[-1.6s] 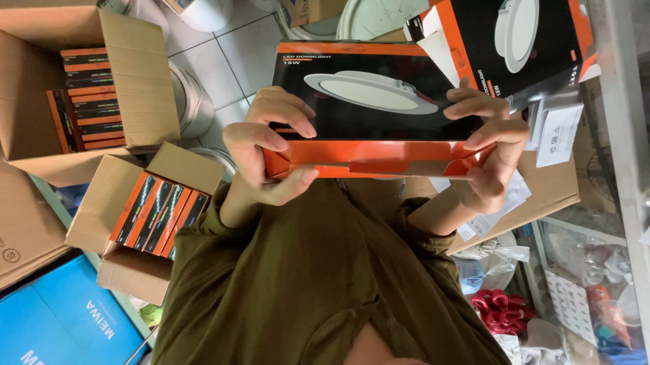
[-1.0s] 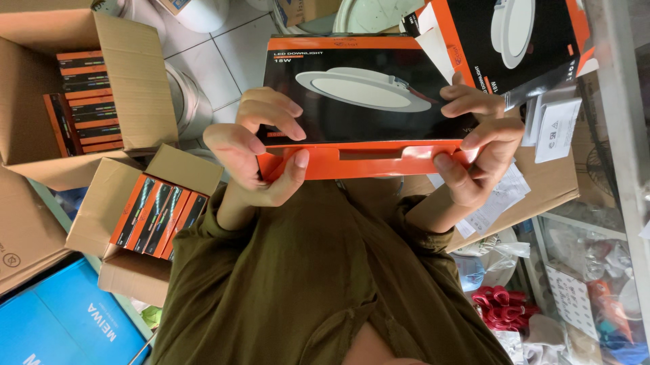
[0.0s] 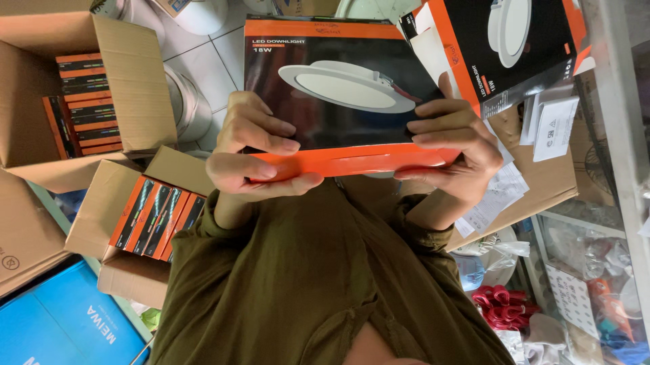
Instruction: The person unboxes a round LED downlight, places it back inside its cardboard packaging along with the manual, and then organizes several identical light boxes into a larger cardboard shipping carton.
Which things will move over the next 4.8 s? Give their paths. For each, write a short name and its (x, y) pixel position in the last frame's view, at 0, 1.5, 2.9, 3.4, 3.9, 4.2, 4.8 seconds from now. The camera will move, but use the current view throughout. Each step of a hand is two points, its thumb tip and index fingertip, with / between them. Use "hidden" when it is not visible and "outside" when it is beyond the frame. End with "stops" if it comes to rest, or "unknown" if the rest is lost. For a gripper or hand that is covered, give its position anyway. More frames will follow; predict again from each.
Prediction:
black and orange LED downlight box: (345, 98) (410, 87) (358, 70) (357, 62) (375, 74) (368, 94) (367, 111)
left hand: (326, 176)/(266, 165) (333, 173)/(329, 76) (283, 152)/(270, 109) (299, 133)/(276, 81) (335, 168)/(263, 53) (325, 137)/(256, 63) (318, 139)/(287, 119)
right hand: (393, 180)/(419, 136) (470, 98)/(481, 71) (495, 142)/(464, 64) (474, 86)/(486, 43) (489, 74)/(477, 60) (459, 121)/(451, 62) (430, 128)/(454, 82)

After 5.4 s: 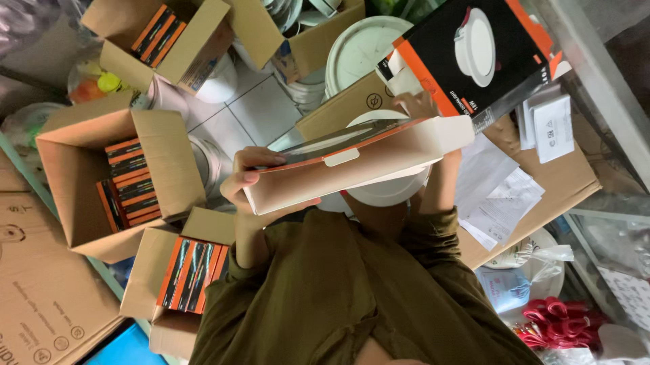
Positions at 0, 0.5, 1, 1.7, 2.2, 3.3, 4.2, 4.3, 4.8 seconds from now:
black and orange LED downlight box: (350, 160) (337, 151) (313, 131) (365, 155) (349, 143) (367, 162) (356, 163) (354, 164) (365, 193)
round white LED downlight: (386, 185) (387, 178) (473, 132) (530, 175) (487, 167) (384, 153) (344, 161) (345, 160) (357, 184)
flattened black and orange downlight box: (472, 59) (437, 80) stops
left hand: (320, 199)/(257, 172) (307, 192)/(237, 161) (290, 177)/(239, 170) (341, 191)/(303, 167) (339, 184)/(302, 136) (334, 190)/(289, 135) (334, 178)/(304, 125) (328, 173)/(310, 132) (300, 199)/(302, 177)
right hand: (427, 120)/(429, 115) (423, 132)/(423, 116) (543, 130)/(563, 127) (579, 176)/(649, 174) (543, 174)/(592, 166) (447, 136)/(456, 133) (378, 162)/(365, 149) (369, 165)/(359, 153) (451, 222)/(467, 187)

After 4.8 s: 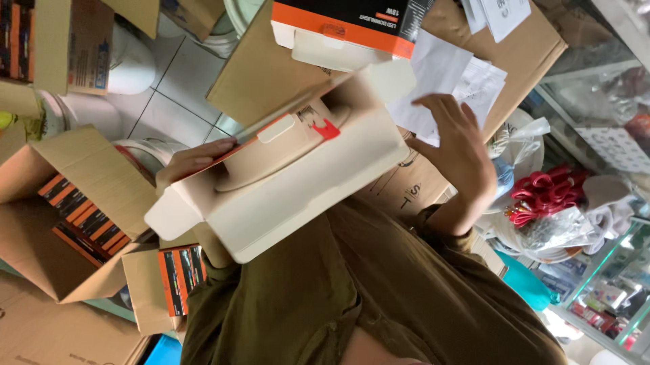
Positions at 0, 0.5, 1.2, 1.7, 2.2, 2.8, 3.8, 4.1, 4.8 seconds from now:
black and orange LED downlight box: (295, 157) (298, 143) (241, 101) (282, 114) (284, 131) (284, 124) (274, 120) (274, 123) (294, 99)
round white LED downlight: (279, 152) (281, 143) (232, 100) (257, 106) (265, 115) hidden (251, 106) (252, 107) (266, 92)
white paper manual sheet: (432, 81) (431, 76) (497, 71) (333, 52) (348, 60) (300, 95) (279, 117) (260, 122) (282, 102)
left hand: (221, 195)/(216, 166) (247, 182)/(232, 144) (229, 141)/(166, 145) (248, 144)/(236, 134) (257, 160)/(244, 143) (245, 149)/(228, 123) (228, 141)/(134, 152) (233, 139)/(129, 159) (242, 122)/(182, 107)
right hand: (408, 145)/(414, 101) (395, 119)/(395, 103) (613, 57)/(581, 83) (438, 17)/(456, 9) (446, 31)/(466, 16) (363, 60)/(363, 54) (337, 95)/(305, 87) (311, 101)/(290, 94) (381, 55)/(370, 17)

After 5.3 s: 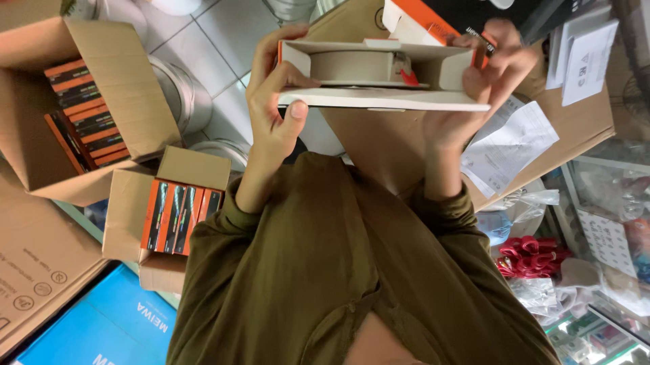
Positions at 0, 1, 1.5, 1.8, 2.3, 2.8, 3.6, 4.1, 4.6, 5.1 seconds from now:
black and orange LED downlight box: (378, 73) (377, 72) (375, 72) (373, 73) (370, 70) (356, 97) stops
left hand: (302, 102)/(308, 88) (322, 63)/(307, 67) (314, 58)/(301, 49) (322, 63)/(301, 46) (322, 56)/(307, 47) (348, 115)/(326, 99) (356, 150)/(333, 129) (355, 152)/(335, 131) (355, 141)/(335, 117) (350, 121)/(334, 105)
right hand: (477, 75)/(498, 58) (436, 72)/(478, 48) (442, 64)/(448, 51) (415, 84)/(435, 52) (413, 75)/(424, 46) (382, 93)/(383, 69) (384, 107)/(387, 103) (377, 119)/(393, 110) (385, 116)/(392, 104) (376, 127)/(377, 91)

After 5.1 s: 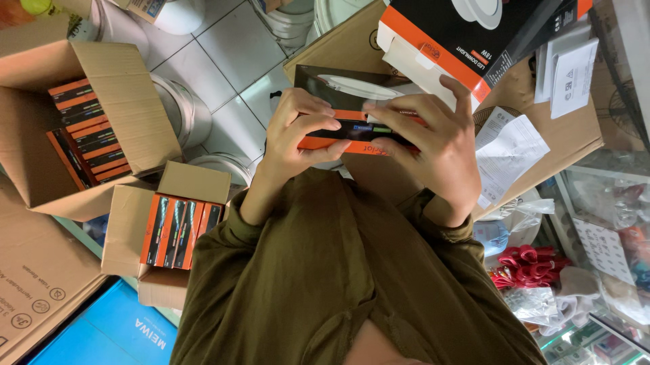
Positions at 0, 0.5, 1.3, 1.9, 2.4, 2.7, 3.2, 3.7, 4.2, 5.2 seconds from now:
black and orange LED downlight box: (355, 114) (358, 113) (269, 177) (139, 132) outside outside outside outside outside outside
left hand: (348, 137)/(333, 123) (350, 131)/(345, 121) (264, 190)/(231, 165) (168, 151)/(109, 136) (128, 127)/(80, 132) (114, 91)/(82, 87) (114, 84)/(102, 76) (122, 93)/(92, 85) (118, 84)/(92, 79) (110, 85)/(93, 85)
right hand: (374, 144)/(374, 110) (372, 158)/(377, 108) (313, 186)/(289, 153) (168, 132)/(132, 104) (18, 64)/outside outside outside (11, 70)/outside outside (0, 81)/outside

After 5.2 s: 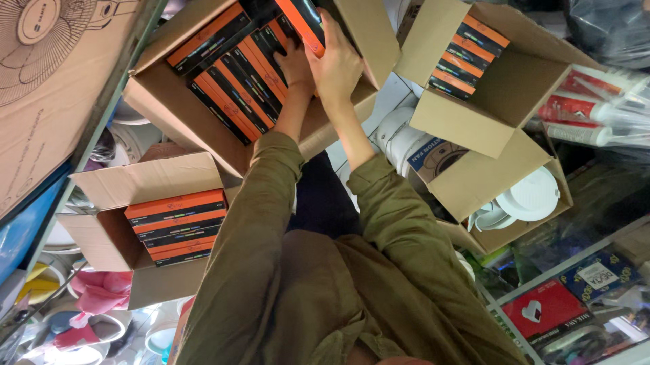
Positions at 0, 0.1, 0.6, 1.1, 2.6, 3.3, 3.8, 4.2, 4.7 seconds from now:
black and orange LED downlight box: (300, 20) (302, 21) (329, 54) (237, 102) (209, 128) (204, 140) (210, 151) stops
left hand: (315, 63)/(309, 37) (320, 63)/(312, 43) (267, 55)/(270, 42) (211, 118)/(196, 104) (207, 124)/(149, 104) (219, 118)/(144, 104) (216, 188)/(136, 175) (343, 259)/(339, 242) (353, 329)/(369, 323)
right hand: (302, 29)/outside (302, 34)/outside (347, 63)/(381, 27) (243, 114)/(263, 73) (217, 181)/(220, 144) (207, 197)/(218, 141) (305, 245)/(320, 222) (375, 322)/(385, 312) outside

